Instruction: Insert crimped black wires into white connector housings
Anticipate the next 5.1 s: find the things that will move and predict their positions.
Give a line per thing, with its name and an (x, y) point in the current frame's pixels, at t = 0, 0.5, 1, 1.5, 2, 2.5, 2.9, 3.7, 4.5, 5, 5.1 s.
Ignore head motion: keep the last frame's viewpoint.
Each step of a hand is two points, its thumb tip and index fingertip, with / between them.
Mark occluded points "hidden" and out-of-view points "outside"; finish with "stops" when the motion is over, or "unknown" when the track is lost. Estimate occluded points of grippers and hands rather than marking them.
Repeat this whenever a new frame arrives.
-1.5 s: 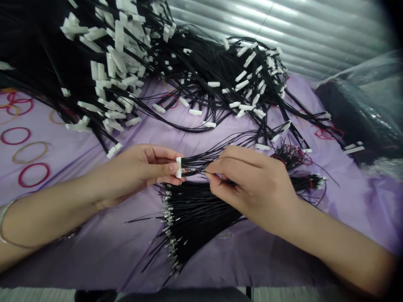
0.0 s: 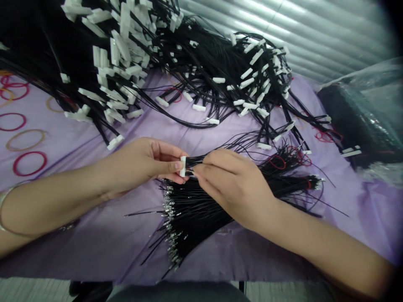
white connector housing with black wires: (183, 166) (183, 165) (183, 164) (182, 163) (183, 164) (180, 153) (179, 151) (184, 166) (207, 121) (213, 121) (204, 130)
crimped black wire: hidden hidden hidden hidden hidden (209, 172) (210, 171) (192, 172) hidden hidden hidden
left hand: (189, 166)/(196, 163) (189, 166)/(193, 165) (189, 165)/(191, 167) (188, 163)/(196, 161) (188, 167)/(194, 161) (185, 154)/(188, 154) (186, 153)/(187, 156) (194, 169)/(201, 164) (211, 128)/(208, 115) (216, 133)/(211, 128) (206, 143)/(205, 137)
right hand: (199, 174)/(200, 185) (197, 172)/(197, 180) (210, 174)/(202, 169) (198, 168)/(198, 171) (194, 170)/(191, 173) (218, 177)/(215, 181) (214, 169)/(211, 172) (202, 170)/(195, 175) (184, 172)/(179, 167) (186, 194)/(190, 197) (195, 197)/(198, 202)

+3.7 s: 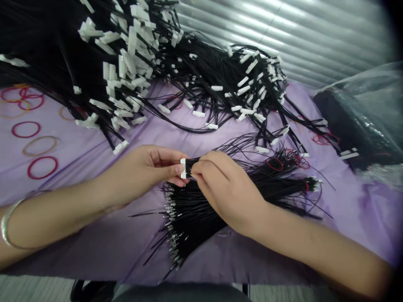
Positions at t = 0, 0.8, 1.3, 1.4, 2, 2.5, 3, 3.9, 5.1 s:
white connector housing with black wires: (184, 168) (204, 126) (210, 126) (202, 134) (205, 122) (180, 168) (177, 171) stops
crimped black wire: hidden hidden hidden (193, 196) (212, 175) (201, 170) (191, 169) (190, 169) (186, 173)
left hand: (193, 170)/(200, 166) (208, 132)/(206, 120) (212, 137)/(209, 132) (204, 146)/(203, 140) (210, 128)/(203, 128) (191, 169)/(193, 174) (184, 174)/(184, 177) (183, 174)/(181, 178) (185, 175)/(186, 177)
right hand: (201, 171)/(195, 176) (184, 173)/(180, 169) (187, 195)/(191, 198) (195, 197)/(197, 202) (216, 175)/(217, 179) (206, 172)/(204, 176) (198, 167)/(195, 172) (198, 175)/(190, 172) (192, 178)/(192, 180)

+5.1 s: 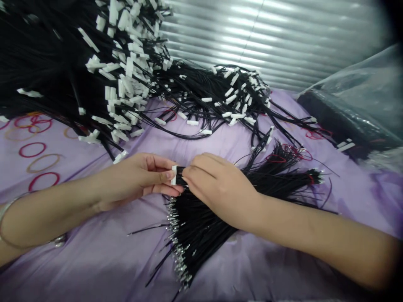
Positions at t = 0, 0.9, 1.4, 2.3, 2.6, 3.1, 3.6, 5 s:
white connector housing with black wires: (174, 175) (170, 162) (167, 160) (172, 178) (172, 178) (171, 179) (171, 175) (169, 159)
crimped black wire: hidden (192, 191) (182, 186) (188, 174) (186, 175) (185, 175) hidden hidden
left hand: (183, 178)/(184, 180) (176, 161)/(176, 168) (174, 160)/(172, 166) (178, 182)/(180, 183) (177, 182)/(177, 183) (179, 183)/(179, 183) (178, 173)/(179, 172) (173, 158)/(173, 160)
right hand: (189, 178)/(190, 182) (195, 196)/(197, 196) (185, 188)/(188, 190) (193, 172)/(192, 177) (192, 175)/(192, 179) (192, 176)/(189, 177) (197, 179)/(189, 168) (224, 172)/(229, 181)

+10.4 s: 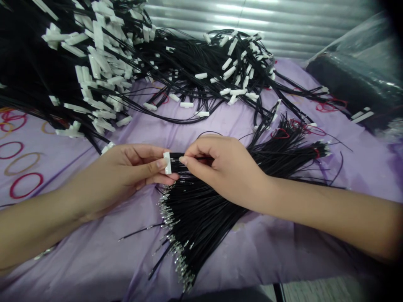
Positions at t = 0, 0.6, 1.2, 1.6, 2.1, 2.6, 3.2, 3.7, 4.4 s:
white connector housing with black wires: (167, 163) (168, 164) (167, 163) (169, 165) (162, 135) (164, 141) (170, 160) (171, 162) (172, 146)
crimped black wire: hidden hidden hidden hidden (199, 171) (209, 172) (188, 158) (185, 156) hidden
left hand: (175, 164)/(181, 163) (177, 165)/(182, 164) (176, 165)/(181, 164) (176, 167)/(181, 166) (171, 137)/(173, 136) (168, 140)/(172, 141) (175, 162)/(183, 161) (175, 164)/(182, 160) (185, 148)/(187, 143)
right hand: (186, 159)/(188, 168) (186, 159)/(190, 169) (182, 158)/(187, 167) (180, 161)/(184, 169) (202, 173)/(197, 166) (212, 171)/(213, 174) (190, 157)/(190, 161) (187, 155)/(186, 158) (221, 165)/(215, 117)

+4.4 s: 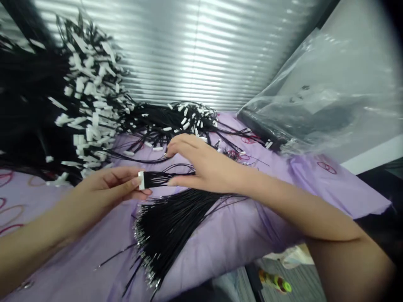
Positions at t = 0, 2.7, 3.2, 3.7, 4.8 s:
right hand: (167, 187)/(166, 162) (192, 119)/(195, 127) (221, 145)/(224, 148) (243, 170)/(235, 164) (217, 152)/(219, 155)

